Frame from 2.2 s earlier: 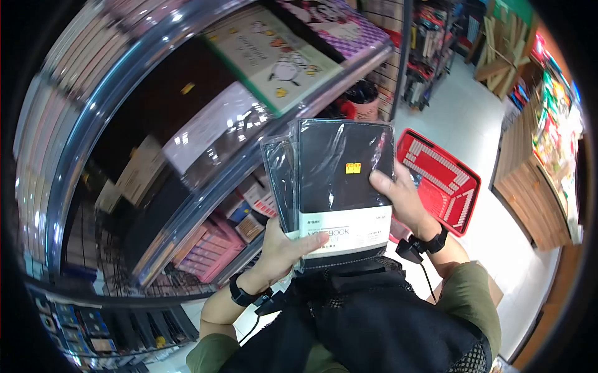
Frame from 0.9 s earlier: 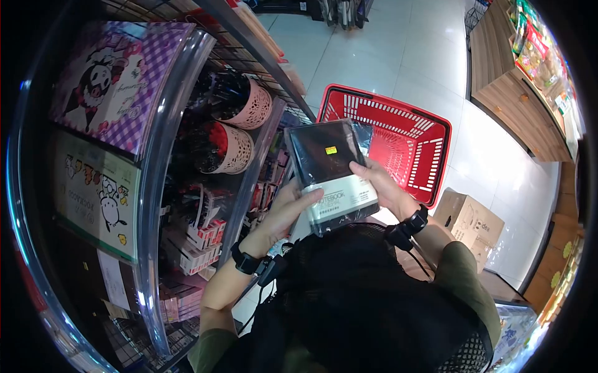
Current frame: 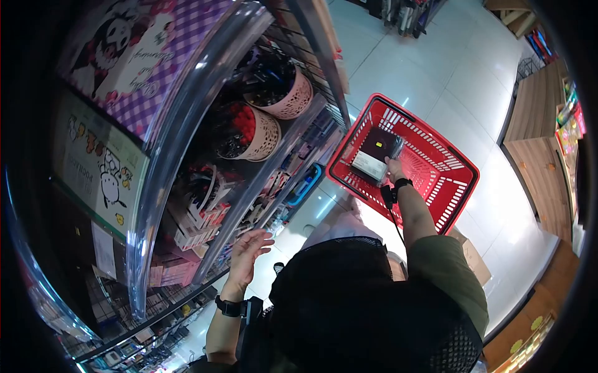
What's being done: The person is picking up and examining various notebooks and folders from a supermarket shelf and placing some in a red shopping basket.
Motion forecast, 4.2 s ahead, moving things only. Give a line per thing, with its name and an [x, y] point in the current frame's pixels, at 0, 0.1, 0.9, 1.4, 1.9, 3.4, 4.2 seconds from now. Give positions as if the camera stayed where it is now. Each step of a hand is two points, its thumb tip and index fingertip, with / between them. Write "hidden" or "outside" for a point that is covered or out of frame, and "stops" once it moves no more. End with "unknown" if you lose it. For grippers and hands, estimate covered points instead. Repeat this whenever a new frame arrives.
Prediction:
stack of wrapped black notebooks: hidden hidden [91, 269] [91, 269] [91, 269] [92, 267] [101, 301]
left hand: [260, 237]/[263, 230] [258, 239]/[262, 233] [138, 316]/[131, 311] [121, 308]/[110, 304] [120, 306]/[111, 302] [121, 291]/[104, 286] [126, 315]/[114, 324]
right hand: [384, 154]/[387, 152] [387, 156]/[388, 155] [140, 272]/[138, 265] [105, 305]/[96, 306] [80, 279]/[71, 277] [80, 264]/[74, 261] [101, 301]/[94, 302]

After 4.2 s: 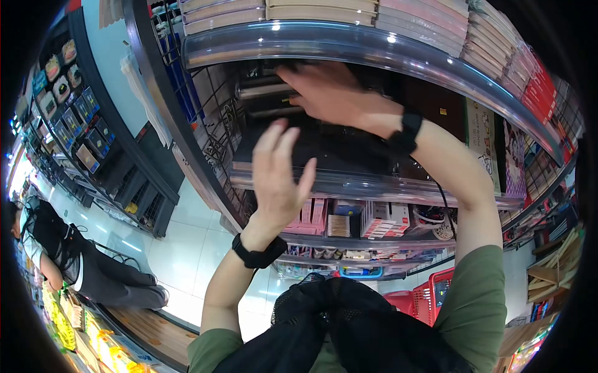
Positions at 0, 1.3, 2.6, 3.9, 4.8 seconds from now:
stack of wrapped black notebooks: [280, 93] [466, 259] [470, 290] [442, 291] [442, 291]
left hand: [308, 161]/[295, 128] [469, 268]/[464, 262] [482, 279]/[474, 284] [441, 257]/[441, 251] [312, 145]/[308, 132]
right hand: [301, 98]/[286, 76] [505, 258]/[498, 247] [483, 296]/[477, 290] [454, 296]/[453, 295] [349, 134]/[328, 104]

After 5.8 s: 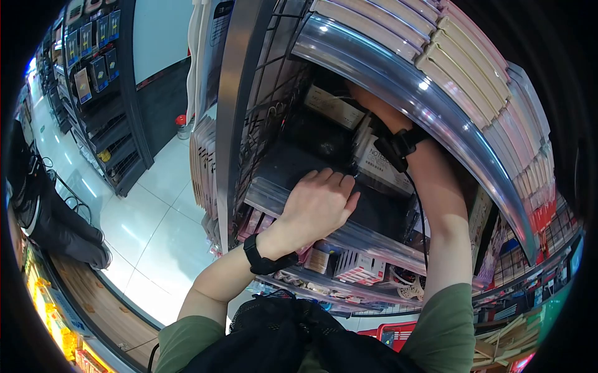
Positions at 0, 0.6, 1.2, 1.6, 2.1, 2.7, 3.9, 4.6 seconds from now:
stack of wrapped black notebooks: [336, 101] [325, 110] [382, 274] [439, 335] [449, 333] [442, 344] [399, 349] [391, 342]
left hand: [353, 198]/[347, 185] [340, 190]/[341, 175] [350, 240]/[382, 200] [421, 320]/[448, 299] [438, 345]/[436, 338] [446, 347]/[441, 345] [417, 328]/[414, 325] [408, 321]/[405, 319]
right hand: [345, 88]/[350, 62] [336, 129]/[337, 98] [434, 297]/[442, 285] [478, 342]/[486, 338] [476, 341]/[477, 329] [448, 357]/[443, 347] [397, 355]/[393, 352] [374, 352]/[376, 351]

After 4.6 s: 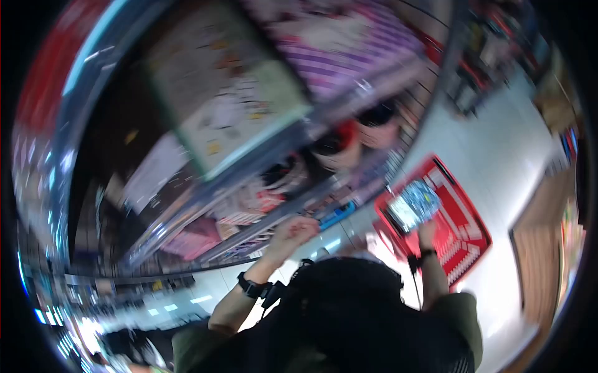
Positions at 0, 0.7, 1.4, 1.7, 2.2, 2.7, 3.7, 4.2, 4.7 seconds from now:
pair of wrapped dark notebooks: [102, 208] [102, 208] [109, 195] [108, 211] [111, 258] [145, 265] [432, 217] [451, 222] [433, 219]
left hand: [300, 227]/[306, 220] [106, 233]/[94, 222] [98, 210]/[102, 201] [95, 220]/[102, 212] [102, 273]/[110, 261] [137, 289]/[140, 261] [385, 206]/[391, 214] [410, 221]/[412, 207] [365, 219]/[365, 213]
right hand: [410, 210]/[414, 205] [158, 230]/[144, 227] [135, 237]/[124, 217] [134, 236]/[123, 215] [107, 257]/[103, 226] [177, 294]/[174, 252] [454, 242]/[457, 217] [455, 231]/[459, 222] [433, 221]/[438, 222]

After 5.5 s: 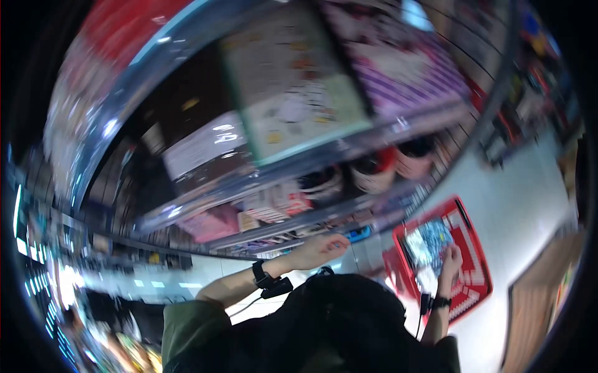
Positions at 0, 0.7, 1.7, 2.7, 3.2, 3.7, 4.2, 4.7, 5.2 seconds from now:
small wrapped brown notebook: hidden [143, 140] [139, 145] [158, 222] [420, 243] [467, 280] [451, 282] [444, 276] hidden
wrapped dark notebook with pale band: hidden hidden hidden [143, 159] [432, 214] [474, 238] [435, 227] [444, 238] [491, 269]
left hand: [344, 253]/[347, 245] [142, 146]/[143, 137] [136, 144]/[145, 137] [160, 252]/[161, 226] [358, 223]/[375, 221] [445, 225]/[447, 232] [422, 221]/[422, 228] [426, 230]/[424, 236] [443, 257]/[440, 258]
right hand: [449, 247]/[448, 244] [171, 189]/[156, 179] [179, 186]/[168, 170] [205, 276]/[212, 224] [407, 281]/[419, 251] [466, 299]/[470, 286] [453, 287]/[453, 286] [447, 285]/[448, 285] [462, 282]/[458, 275]

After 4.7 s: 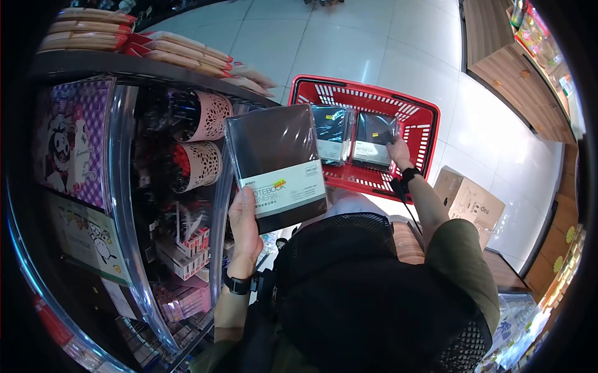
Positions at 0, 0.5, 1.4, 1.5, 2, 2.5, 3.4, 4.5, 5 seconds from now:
wrapped dark notebook with pale band: [277, 168] [357, 149] [358, 160] [349, 179] [349, 179] [349, 179] [349, 179] [349, 179] hidden
large brown notebook with white band: [103, 294] [103, 294] [103, 294] [103, 294] [103, 294] [112, 296] [111, 302] [161, 282] [337, 194]
left hand: [245, 190]/[260, 185] [304, 175]/[310, 172] [239, 241]/[242, 234] [226, 255]/[228, 248] [144, 333]/[133, 336] [135, 327]/[126, 319] [136, 337]/[127, 328] [181, 320]/[165, 297] [294, 216]/[302, 199]
right hand: [386, 144]/[389, 141] [376, 152]/[369, 145] [399, 134]/[398, 133] [369, 131]/[369, 131] [150, 297]/[136, 298] [139, 306]/[122, 301] [144, 314]/[119, 310] [195, 310]/[184, 286] [366, 202]/[357, 190]

